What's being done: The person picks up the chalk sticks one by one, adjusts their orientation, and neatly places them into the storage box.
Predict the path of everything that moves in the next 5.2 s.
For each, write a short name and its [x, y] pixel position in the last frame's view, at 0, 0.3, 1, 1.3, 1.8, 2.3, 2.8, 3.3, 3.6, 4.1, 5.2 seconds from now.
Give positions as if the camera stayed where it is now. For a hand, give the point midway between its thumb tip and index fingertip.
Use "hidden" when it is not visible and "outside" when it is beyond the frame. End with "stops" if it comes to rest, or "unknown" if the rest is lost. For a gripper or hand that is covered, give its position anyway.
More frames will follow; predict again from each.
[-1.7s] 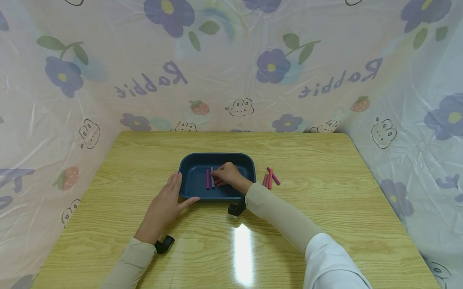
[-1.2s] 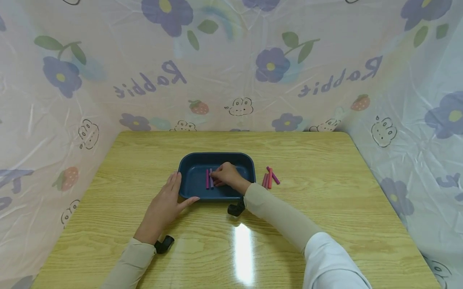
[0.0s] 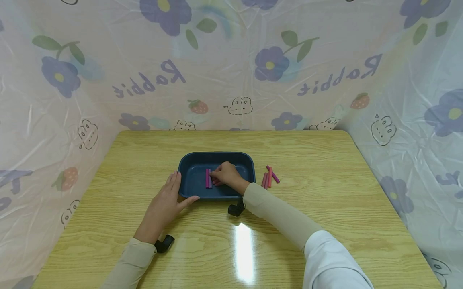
right hand: [211, 177] [211, 176] [221, 166] [234, 158] [259, 153] [276, 159] [278, 168] [277, 177] [276, 179] [274, 180] [272, 178]

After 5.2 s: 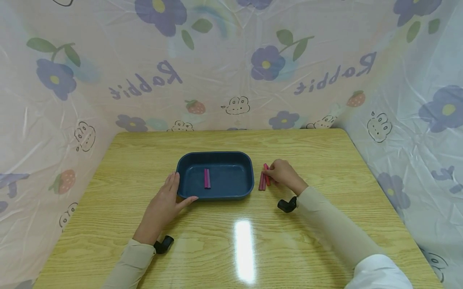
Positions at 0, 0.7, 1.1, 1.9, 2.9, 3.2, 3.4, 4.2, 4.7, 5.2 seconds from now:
coral red chalk stick: [267, 175] [266, 173] [264, 172] [265, 167] [260, 160] [254, 161] [250, 163] [237, 167] [230, 169] [224, 172]
right hand: [270, 177] [269, 175] [266, 173] [267, 167] [261, 159] [255, 160] [251, 162] [237, 167] [230, 171] [223, 173]

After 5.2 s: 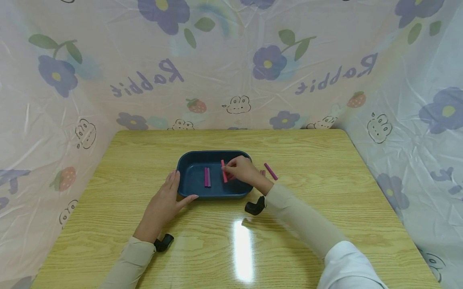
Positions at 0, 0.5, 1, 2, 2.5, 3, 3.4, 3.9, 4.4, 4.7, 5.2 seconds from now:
coral red chalk stick: [224, 171] [219, 173] [216, 174] [213, 176] stops
right hand: [224, 172] [219, 174] [216, 175] [214, 177] [214, 177] [213, 177] [213, 177] [213, 177] [214, 176] [215, 174] [225, 165]

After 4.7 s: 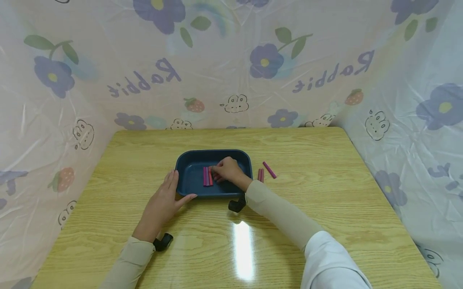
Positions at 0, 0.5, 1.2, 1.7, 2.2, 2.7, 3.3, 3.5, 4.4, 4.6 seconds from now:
right hand: [213, 173] [223, 164] [253, 153] [268, 155] [271, 161] [271, 166] stops

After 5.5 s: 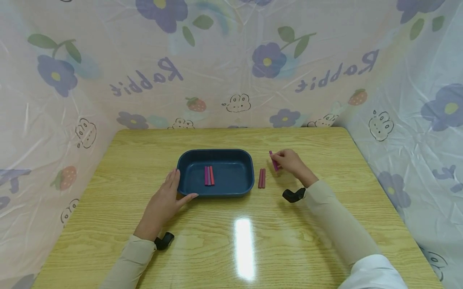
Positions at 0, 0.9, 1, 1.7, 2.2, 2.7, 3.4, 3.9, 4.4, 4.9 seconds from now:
magenta chalk stick: [273, 161] [268, 156] [266, 156] [257, 158] [248, 160] [239, 163] [232, 165] [227, 168] [221, 169] [219, 171]
right hand: [275, 158] [269, 152] [267, 152] [257, 154] [248, 155] [239, 159] [232, 162] [226, 165] [221, 167] [218, 169]

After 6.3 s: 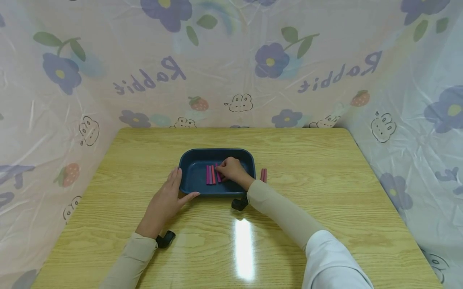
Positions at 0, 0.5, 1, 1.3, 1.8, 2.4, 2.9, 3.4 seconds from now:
right hand: [218, 172] [218, 172] [219, 171] [219, 171] [219, 169] [219, 161] [235, 153] [262, 152]

